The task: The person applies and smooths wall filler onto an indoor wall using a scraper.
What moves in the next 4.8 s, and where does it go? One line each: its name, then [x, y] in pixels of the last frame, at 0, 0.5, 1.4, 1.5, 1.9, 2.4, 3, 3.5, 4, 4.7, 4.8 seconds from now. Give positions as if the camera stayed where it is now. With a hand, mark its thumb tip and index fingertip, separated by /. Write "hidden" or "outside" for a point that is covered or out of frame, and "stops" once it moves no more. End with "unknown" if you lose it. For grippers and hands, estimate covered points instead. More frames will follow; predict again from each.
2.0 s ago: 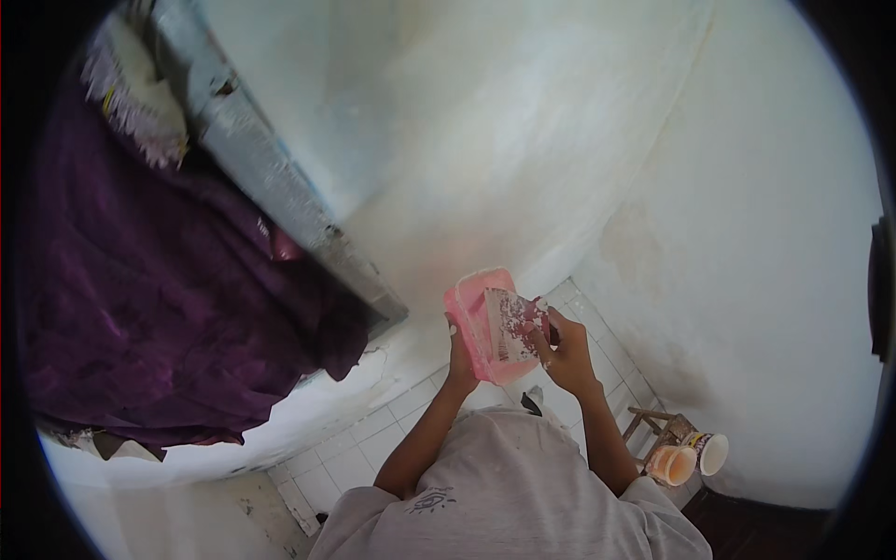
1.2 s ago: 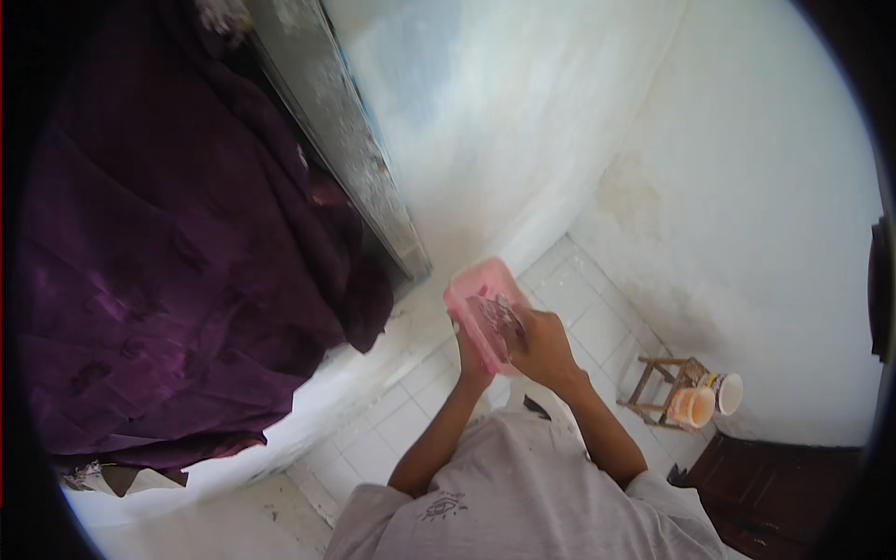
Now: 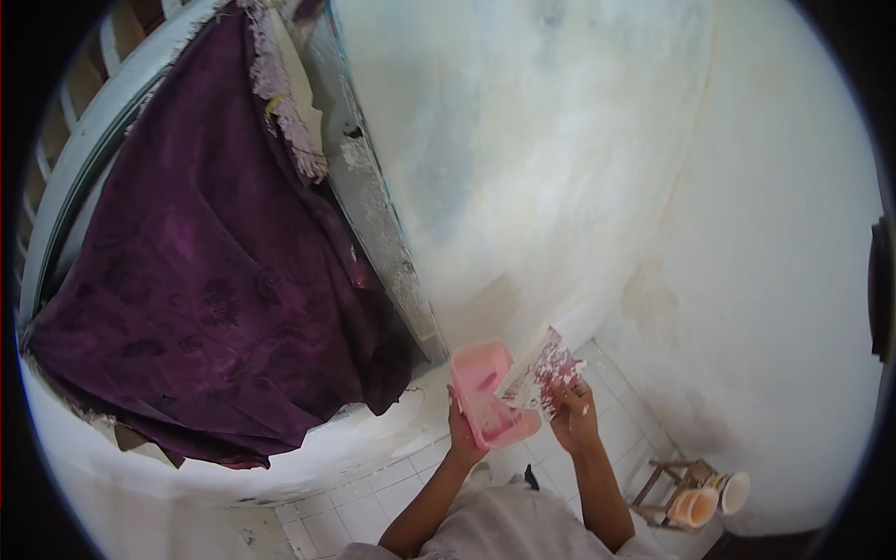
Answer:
pink plastic tub: [493, 396] [472, 417] [454, 417] [454, 417] [455, 416] [457, 416] [457, 418] [457, 420] [454, 419] stops
filler-crusted red scraper: [542, 372] [509, 152] [460, 52] [455, 135] [493, 135] [467, 238] [462, 279] [453, 170] [484, 234] [482, 270] [479, 254]
left hand: [447, 390]/[493, 375] [428, 410]/[470, 394] [413, 399]/[458, 393] [412, 400]/[456, 394] unknown
right hand: [555, 381]/[549, 364] [525, 178]/[520, 164] [488, 109]/[461, 63] [478, 185]/[446, 141] [532, 185]/[497, 140] [495, 276]/[464, 250] [474, 307]/[452, 280] [488, 221]/[444, 184] [502, 280]/[476, 248] [486, 296]/[490, 285] [485, 276]/[489, 268]

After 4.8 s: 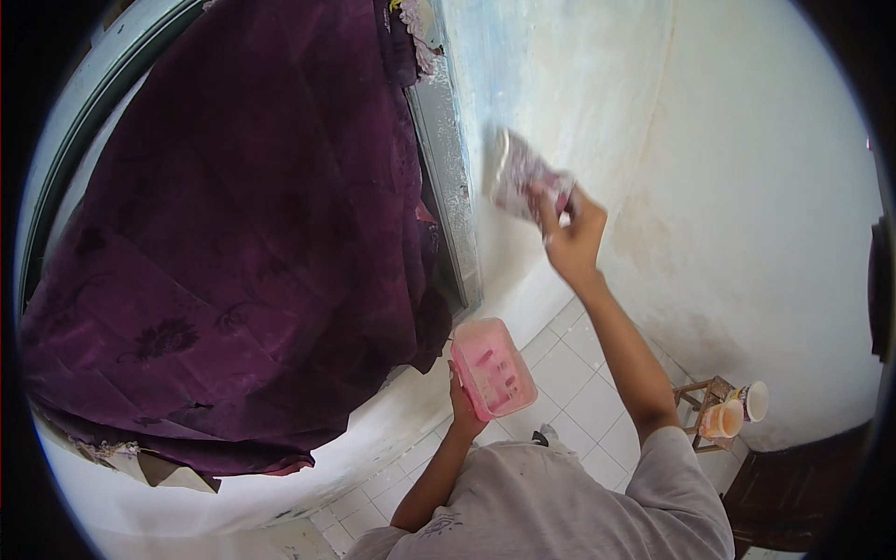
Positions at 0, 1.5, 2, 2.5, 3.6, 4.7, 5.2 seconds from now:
filler-crusted red scraper: [528, 178] [528, 202] [518, 228] [521, 225] [590, 26] [553, 184] [504, 113]
right hand: [538, 196]/[537, 190] [530, 203]/[533, 199] [523, 228]/[524, 222] [528, 229]/[528, 225] [591, 59]/[592, 33] [560, 178]/[552, 153] [507, 143]/[502, 104]

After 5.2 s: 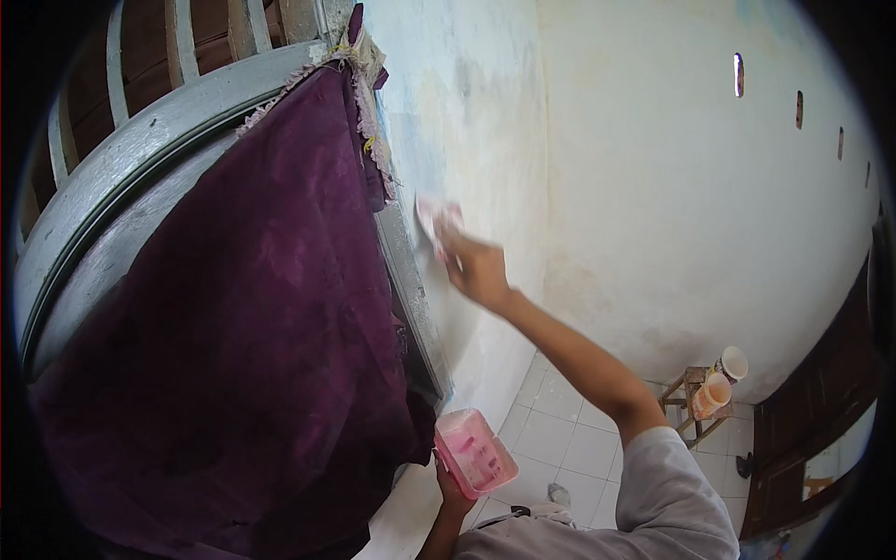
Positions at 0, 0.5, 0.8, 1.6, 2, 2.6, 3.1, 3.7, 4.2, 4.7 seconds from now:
pink plastic tub: [480, 449] [480, 451] [474, 446] [490, 436] [497, 430] [501, 427] [500, 425] [493, 432] [491, 435] [499, 428]
filler-crusted red scraper: [438, 223] [473, 59] [444, 277] [490, 202] [437, 159] [426, 127] [453, 85] [486, 96] [473, 262] [463, 265]
right hand: [446, 247]/[436, 215] [472, 71]/[477, 70] [472, 286]/[458, 266] [489, 198]/[481, 185] [453, 181]/[444, 160] [431, 154]/[434, 143] [458, 105]/[457, 90] [490, 113]/[488, 105] [500, 273]/[483, 255] [490, 278]/[469, 265]

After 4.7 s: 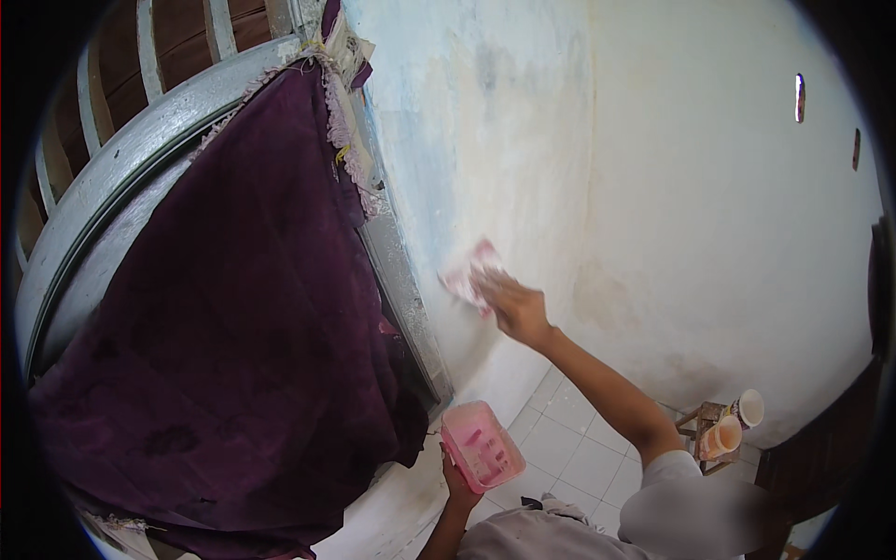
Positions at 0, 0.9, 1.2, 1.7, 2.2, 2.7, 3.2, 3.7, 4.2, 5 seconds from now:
pink plastic tub: [482, 445] [494, 433] [504, 425] [514, 429] [510, 427] [494, 432] [478, 436] [466, 421] [516, 428] [544, 442]
filler-crusted red scraper: [473, 273] [488, 278] [471, 24] [502, 292] [439, 257] [456, 155] [490, 63] [536, 371] [555, 408] [580, 429]
left hand: [442, 443]/[473, 426] [455, 435]/[484, 416] [469, 426]/[498, 407] [478, 432]/[503, 411] [473, 426]/[500, 410] unknown
right hand: [502, 292]/[479, 275] [504, 285]/[491, 276] [492, 55]/[478, 35] [515, 295]/[502, 284] [452, 273]/[446, 259] [455, 184]/[461, 171] [505, 87]/[502, 77] [546, 378]/[541, 379] [564, 423]/[566, 414] [602, 429]/[599, 413]

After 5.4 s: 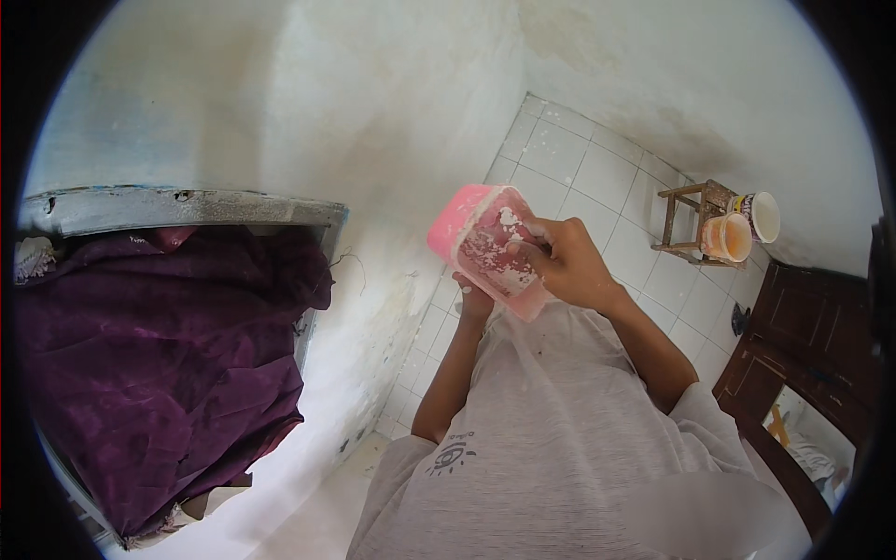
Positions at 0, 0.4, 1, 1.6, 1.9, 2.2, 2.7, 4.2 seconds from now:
pink plastic tub: [487, 249] [493, 230] [442, 243] [395, 255] [403, 257] [408, 264] [400, 265] [382, 262]
filler-crusted red scraper: [500, 245] [543, 202] [422, 146] hidden hidden hidden hidden hidden
left hand: [440, 272]/[476, 231] [427, 242]/[468, 204] unknown
right hand: [519, 250]/[518, 240] [563, 190]/[547, 191] [454, 147]/[432, 127] unknown

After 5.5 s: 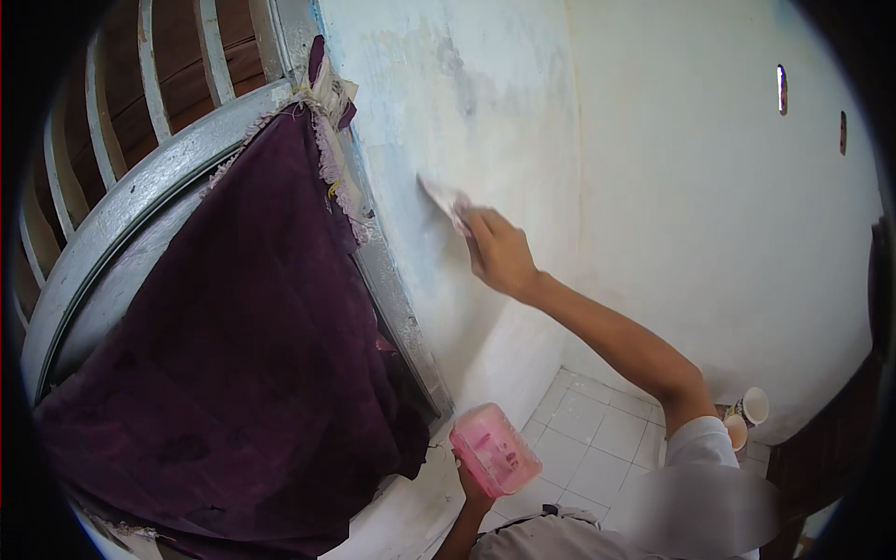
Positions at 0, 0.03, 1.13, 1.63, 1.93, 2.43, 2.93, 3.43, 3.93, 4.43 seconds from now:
pink plastic tub: [494, 449] [493, 450] [494, 460] [488, 473] [479, 471] [476, 467] [470, 464] [469, 466] stops
filler-crusted red scraper: [448, 204] [448, 216] [488, 140] [519, 116] [437, 152] [475, 35] [455, 15] [429, 223] [422, 211] [473, 82]
left hand: [456, 450]/[479, 432] [455, 450]/[478, 432] [459, 458]/[484, 442] [453, 467]/[480, 453] [441, 468]/[465, 451] [436, 466]/[462, 448] [431, 462]/[456, 445] [431, 465]/[455, 449] [436, 470]/[461, 451] [431, 473]/[454, 454]
right hand: [474, 212]/[469, 187] [477, 226]/[470, 202] [488, 165]/[486, 146] [520, 118]/[524, 122] [445, 186]/[444, 169] [472, 20]/[483, 22] [458, 36]/[453, 19] [464, 237]/[441, 205] [440, 248]/[425, 206] [483, 114]/[483, 92]

